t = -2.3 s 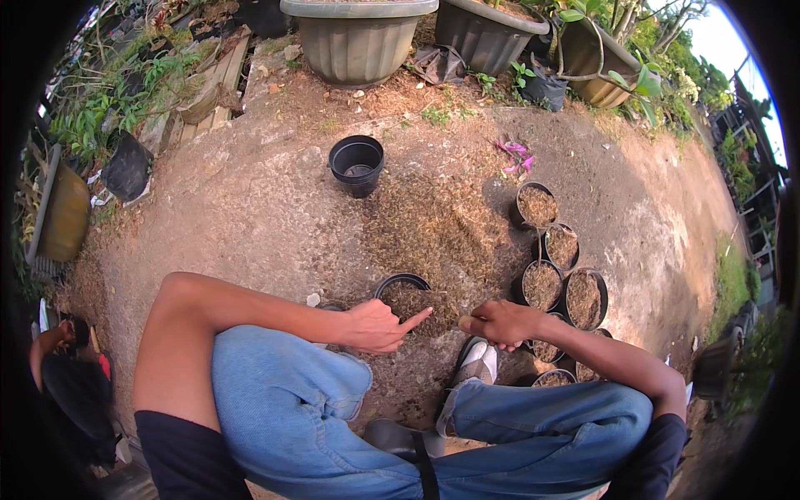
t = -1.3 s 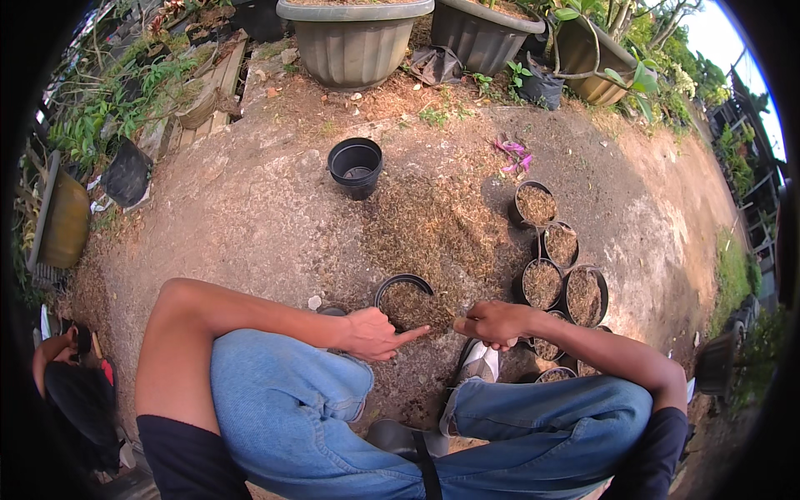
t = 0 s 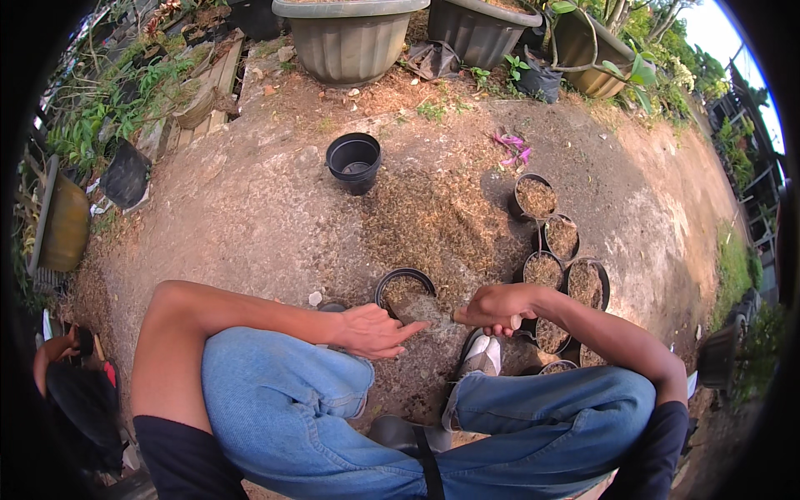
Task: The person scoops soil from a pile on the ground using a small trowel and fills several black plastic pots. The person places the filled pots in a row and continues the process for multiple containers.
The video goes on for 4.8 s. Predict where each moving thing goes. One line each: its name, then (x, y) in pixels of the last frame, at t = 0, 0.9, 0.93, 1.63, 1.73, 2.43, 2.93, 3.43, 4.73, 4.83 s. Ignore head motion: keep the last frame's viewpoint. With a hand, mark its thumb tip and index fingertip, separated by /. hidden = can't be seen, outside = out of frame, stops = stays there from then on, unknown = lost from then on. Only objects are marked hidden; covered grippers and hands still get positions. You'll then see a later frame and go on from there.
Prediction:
small trowel with wooden handle: (450, 315) (465, 314) (468, 313) (456, 310) (446, 288) (450, 280) (469, 284) (497, 286) (453, 320) (452, 320)
left hand: (402, 349)/(429, 320) (402, 286)/(393, 267) (399, 279)/(387, 262) (374, 292)/(364, 304) (375, 296)/(365, 311) (374, 304)/(366, 317) (372, 285)/(359, 296) (367, 296)/(356, 294) (387, 340)/(409, 297) (389, 343)/(412, 300)
right hand: (461, 313)/(484, 328) (495, 310)/(492, 330) (500, 311)/(498, 327) (466, 322)/(473, 333) (448, 297)/(455, 312) (451, 281)/(459, 292) (470, 287)/(477, 303) (499, 290)/(507, 305) (454, 320)/(482, 337) (453, 320)/(481, 338)

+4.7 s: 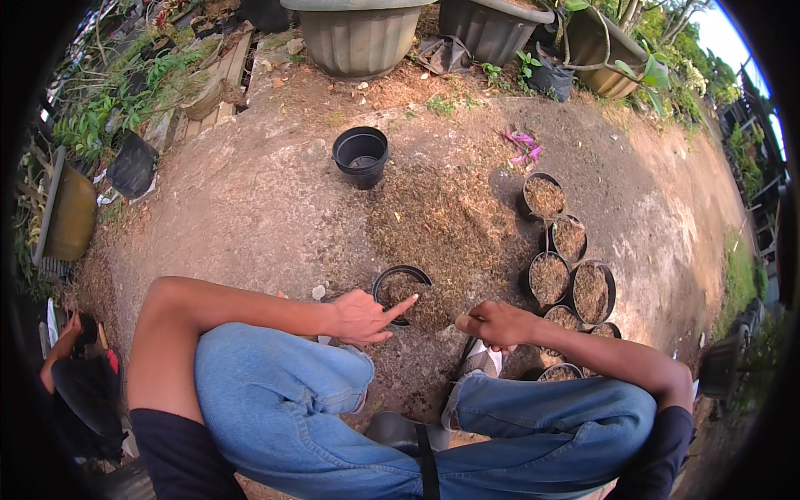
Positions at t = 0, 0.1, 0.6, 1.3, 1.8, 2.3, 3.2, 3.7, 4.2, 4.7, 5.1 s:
small trowel with wooden handle: (455, 319) (454, 319) (452, 319) (450, 321) (445, 321) (444, 324) (442, 328) (455, 326) (486, 324) (443, 280) (438, 267)
left hand: (388, 336)/(412, 294) (390, 339)/(415, 297) (389, 344)/(418, 304) (388, 344)/(416, 308) (394, 345)/(418, 308) (396, 349)/(418, 316) (403, 325)/(401, 311) (405, 304)/(401, 288) (378, 285)/(369, 285) (378, 283)/(367, 288) (376, 288)/(368, 292)
right hand: (456, 319)/(484, 338) (455, 319)/(483, 338) (453, 317)/(478, 342) (453, 322)/(473, 344) (446, 320)/(460, 340) (449, 318)/(464, 339) (454, 320)/(446, 345) (471, 316)/(462, 342) (504, 342)/(506, 352) (449, 289)/(458, 304) (442, 269)/(448, 287)

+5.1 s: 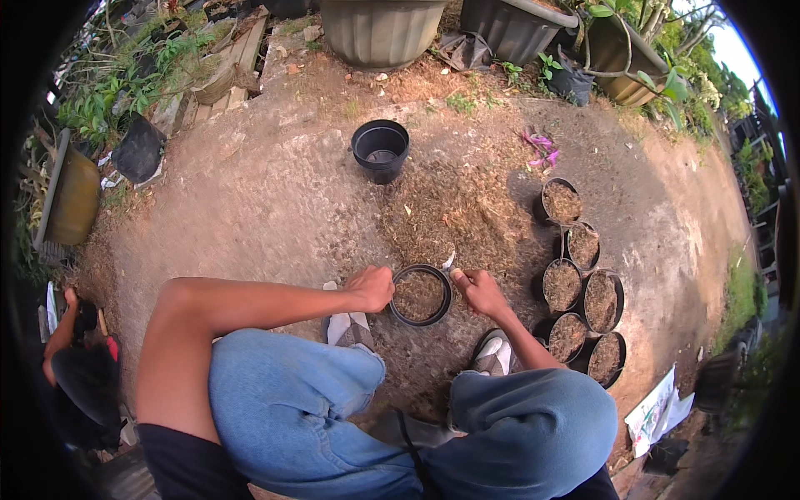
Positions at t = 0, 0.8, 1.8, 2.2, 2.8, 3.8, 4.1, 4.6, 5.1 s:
small trowel with wooden handle: (452, 267) (485, 278) (467, 325) (460, 332) (459, 331) (457, 339) (455, 340) (458, 343) (463, 341)
left hand: (389, 287)/(380, 290) (390, 297)/(381, 312) (417, 353)/(453, 310) (403, 361)/(446, 319) (411, 351)/(447, 306) (409, 362)/(430, 323) (411, 349)/(424, 313) (415, 340)/(423, 323) (418, 339)/(418, 321)
right hand: (457, 270)/(461, 288) (492, 287)/(500, 305) (479, 329)/(496, 347) (467, 333)/(479, 355) (466, 335)/(477, 356) (471, 337)/(468, 358) (472, 335)/(465, 359) (477, 337)/(468, 362) (485, 334)/(473, 360)

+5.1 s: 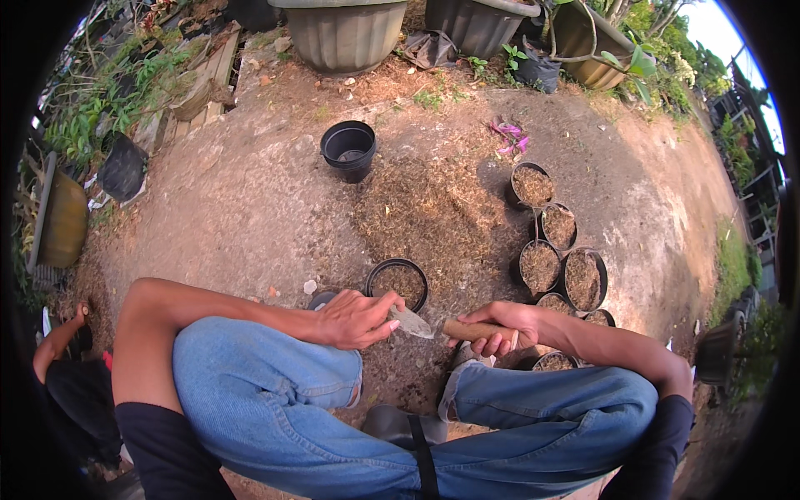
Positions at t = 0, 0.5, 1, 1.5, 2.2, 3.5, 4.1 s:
small trowel with wooden handle: (442, 327) (484, 230) (467, 245) (451, 251) (452, 242) (458, 259) (458, 259)
purple plant cutting: (509, 134) (509, 134) (509, 134) (509, 134) (509, 134) (512, 128) (493, 109)
left hand: (395, 326)/(394, 309) (399, 334)/(402, 315) (400, 341)/(404, 324) (394, 307)/(395, 291) (395, 253)/(398, 229) (495, 132)/(498, 125) (488, 121)/(485, 126)
right hand: (462, 318)/(453, 345) (500, 250)/(501, 263) (465, 256)/(470, 271) (452, 265)/(459, 274) (461, 274)/(452, 250) (518, 132)/(520, 132) (491, 126)/(491, 130)

